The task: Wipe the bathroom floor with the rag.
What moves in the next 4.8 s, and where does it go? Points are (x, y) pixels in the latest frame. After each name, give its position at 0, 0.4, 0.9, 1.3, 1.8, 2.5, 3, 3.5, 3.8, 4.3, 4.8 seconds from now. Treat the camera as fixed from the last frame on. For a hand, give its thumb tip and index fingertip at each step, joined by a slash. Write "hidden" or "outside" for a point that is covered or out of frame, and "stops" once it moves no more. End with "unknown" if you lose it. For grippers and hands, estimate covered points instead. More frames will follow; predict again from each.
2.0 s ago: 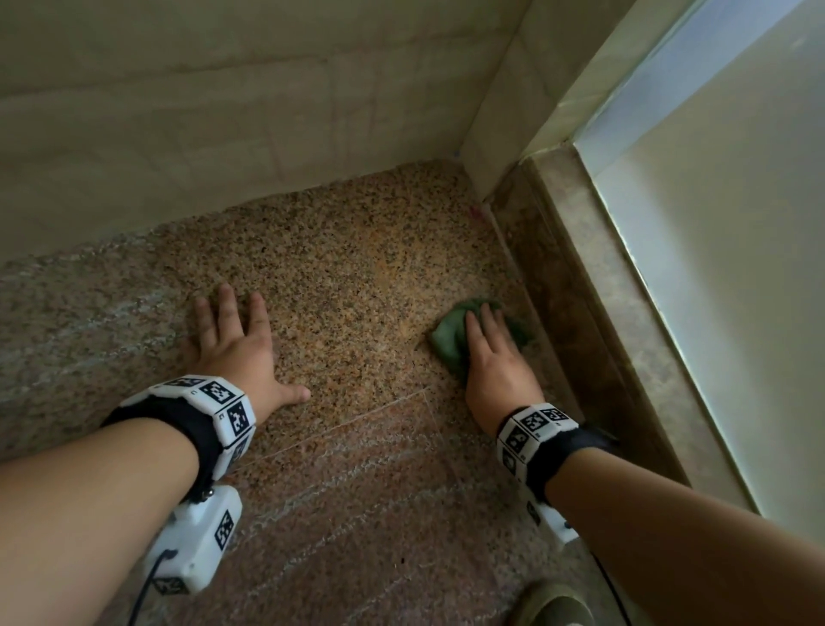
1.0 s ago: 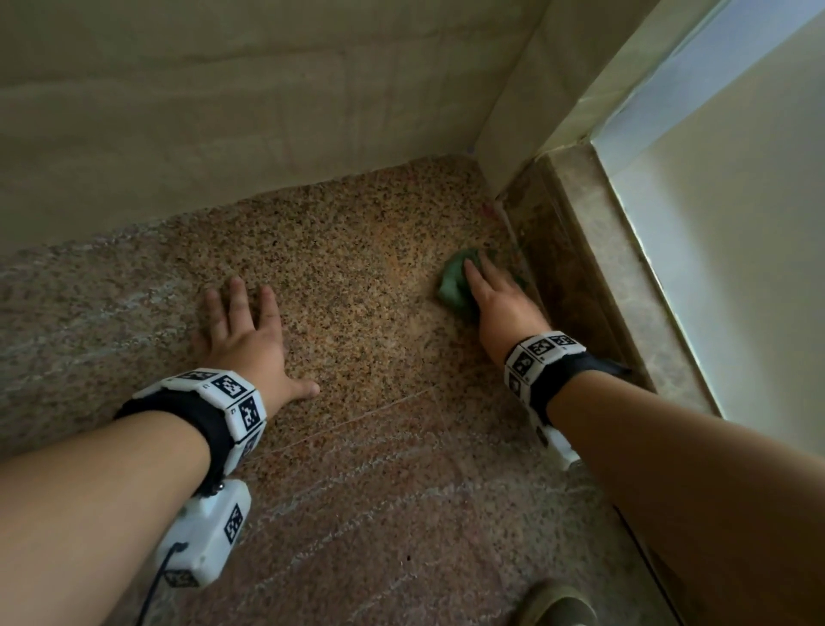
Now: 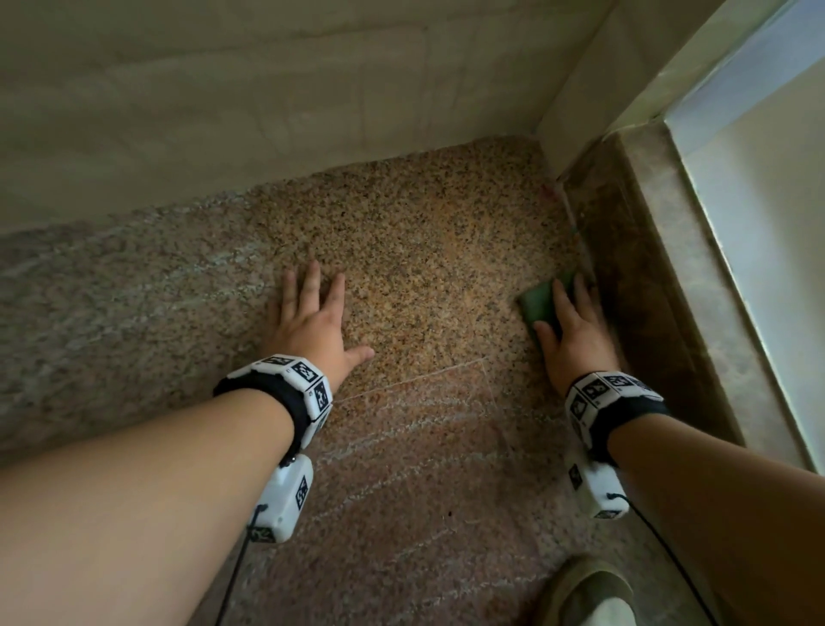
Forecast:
green rag: (549, 306) (498, 311) (485, 337) (387, 340) (542, 332) (396, 349) (474, 329) (403, 350) (511, 326) (438, 325) (367, 362)
left hand: (372, 342)/(337, 267) (357, 367)/(334, 292) (341, 387)/(329, 307) (338, 383)/(330, 306) (350, 382)/(329, 305) (350, 382)/(331, 303) (352, 384)/(332, 304) (352, 383)/(332, 303) (352, 385)/(332, 304) (353, 386)/(332, 304) (345, 373)/(312, 336)
right hand: (538, 320)/(558, 277) (468, 323)/(487, 279) (473, 342)/(495, 290) (349, 374)/(365, 312) (533, 332)/(560, 290) (366, 394)/(372, 330) (454, 344)/(477, 283) (378, 398)/(379, 326) (497, 338)/(527, 283) (409, 357)/(429, 295) (387, 346)/(399, 306)

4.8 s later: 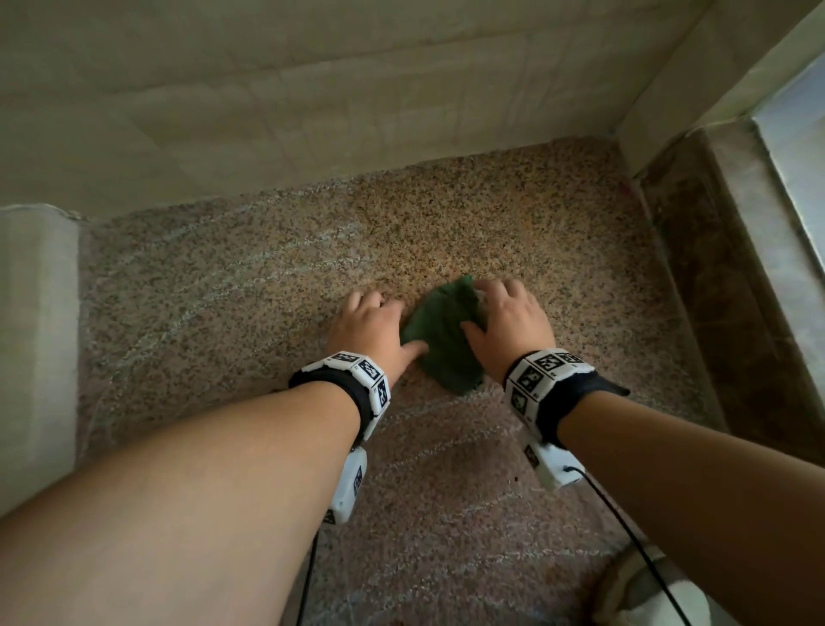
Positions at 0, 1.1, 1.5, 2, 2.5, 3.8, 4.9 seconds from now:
green rag: (446, 332) (325, 361) (332, 355) (360, 343) (220, 352) (321, 347) (125, 400)
left hand: (428, 338)/(399, 305) (328, 392)/(320, 339) (337, 390)/(336, 335) (363, 375)/(359, 320) (248, 379)/(216, 340) (328, 379)/(325, 338) (147, 421)/(102, 398)
right hand: (466, 317)/(478, 283) (369, 361)/(384, 291) (381, 363)/(390, 293) (408, 352)/(422, 295) (363, 353)/(370, 299) (345, 362)/(376, 292) (343, 363)/(374, 292)

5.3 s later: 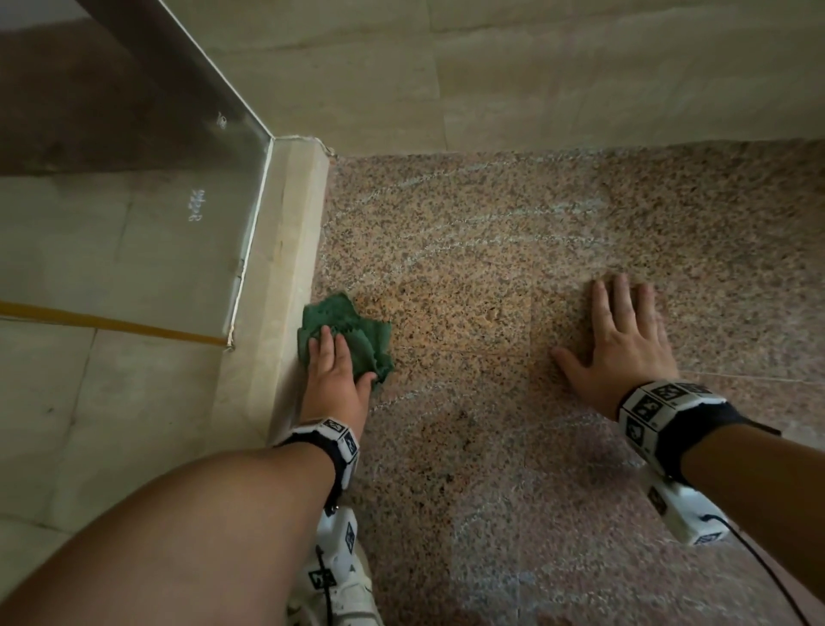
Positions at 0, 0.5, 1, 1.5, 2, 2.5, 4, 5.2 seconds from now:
green rag: (344, 338) (359, 252) (548, 286) (399, 260) (571, 247) (571, 246) (532, 201) (438, 283)
left hand: (367, 367)/(333, 331) (379, 281)/(353, 242) (559, 338)/(555, 282) (423, 292)/(393, 256) (595, 292)/(585, 237) (573, 286)/(568, 230) (550, 235)/(526, 190) (467, 316)/(444, 279)
right hand: (552, 344)/(604, 279) (553, 343)/(604, 279) (557, 345)/(610, 279) (608, 343)/(704, 282) (612, 347)/(703, 283) (613, 347)/(704, 282) (613, 346)/(703, 279) (515, 273)/(570, 192)

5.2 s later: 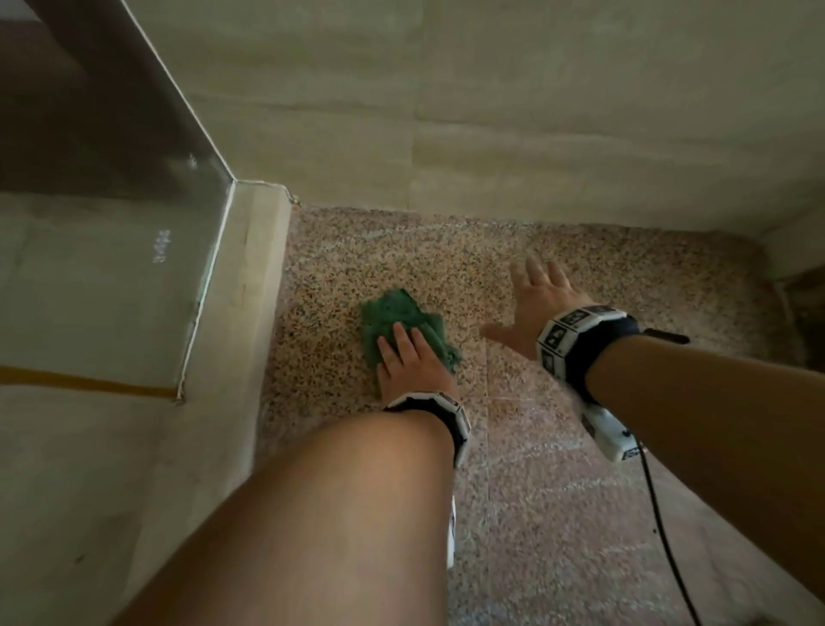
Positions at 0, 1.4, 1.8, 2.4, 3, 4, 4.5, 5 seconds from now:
green rag: (404, 329) (378, 327) (324, 280) (333, 233) (526, 249) (500, 237) (575, 248) (498, 242)
left hand: (431, 360)/(408, 325) (395, 348)/(356, 318) (340, 296)/(293, 283) (348, 250)/(311, 227) (533, 276)/(520, 236) (516, 255)/(487, 221) (580, 267)/(571, 233) (498, 257)/(482, 222)
right hand: (479, 322)/(518, 256) (466, 347)/(473, 275) (463, 349)/(473, 274) (465, 350)/(474, 272) (521, 332)/(568, 267) (542, 342)/(567, 267) (573, 342)/(614, 277) (526, 324)/(555, 254)

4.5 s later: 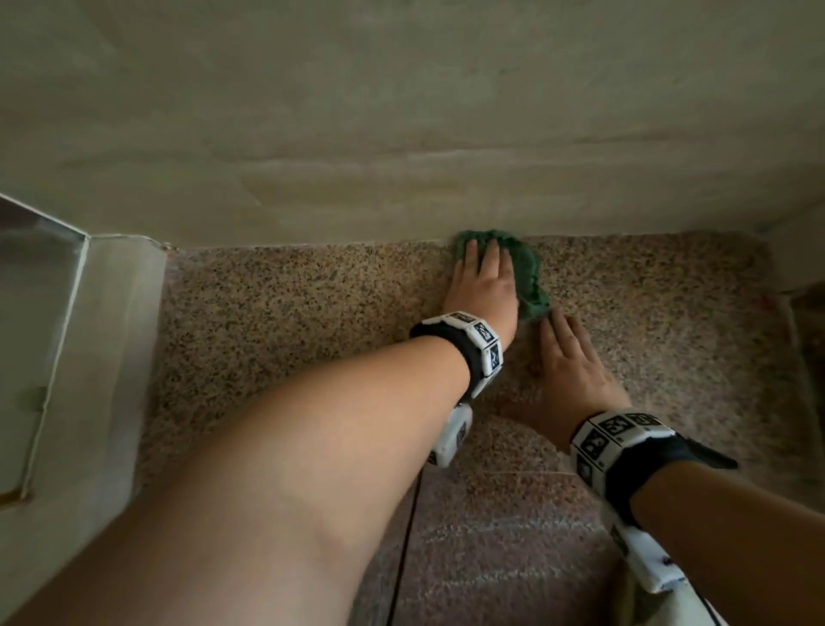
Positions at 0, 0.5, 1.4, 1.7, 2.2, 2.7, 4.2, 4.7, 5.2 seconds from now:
green rag: (504, 270) (406, 271) (383, 281) (339, 273) (237, 270) (212, 296) (308, 323) (245, 280) (314, 264)
left hand: (509, 295)/(501, 249) (403, 292)/(387, 247) (376, 311)/(367, 263) (327, 297)/(319, 252) (230, 293)/(207, 252) (229, 327)/(180, 303) (315, 359)/(288, 308) (261, 304)/(210, 278) (336, 286)/(299, 252)
right hand: (490, 398)/(549, 308) (426, 381)/(469, 285) (405, 395)/(448, 291) (403, 393)/(448, 292) (404, 398)/(448, 293) stops

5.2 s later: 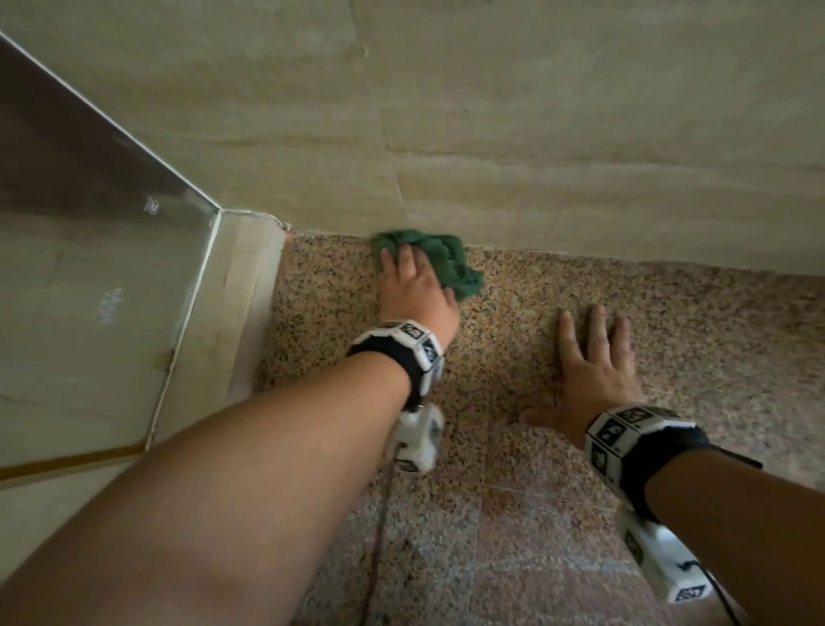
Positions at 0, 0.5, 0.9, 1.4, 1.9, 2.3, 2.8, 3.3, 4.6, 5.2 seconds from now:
green rag: (428, 262) (459, 276) (413, 253) (537, 285) (492, 264) (584, 279) (529, 280) (374, 250) (403, 266) (377, 316)
left hand: (448, 287)/(413, 247) (472, 306)/(433, 262) (436, 271)/(390, 244) (540, 319)/(526, 267) (512, 291)/(468, 249) (593, 308)/(570, 259) (525, 305)/(508, 254) (389, 280)/(354, 258) (403, 290)/(384, 240) (375, 356)/(357, 303)
right hand: (514, 414)/(569, 308) (515, 414)/(571, 308) (515, 413)/(571, 308) (515, 412)/(570, 315) (512, 410)/(569, 307) (552, 411)/(613, 318) (555, 417)/(615, 312) (553, 419)/(614, 312) (550, 418)/(609, 309) (550, 413)/(607, 308)

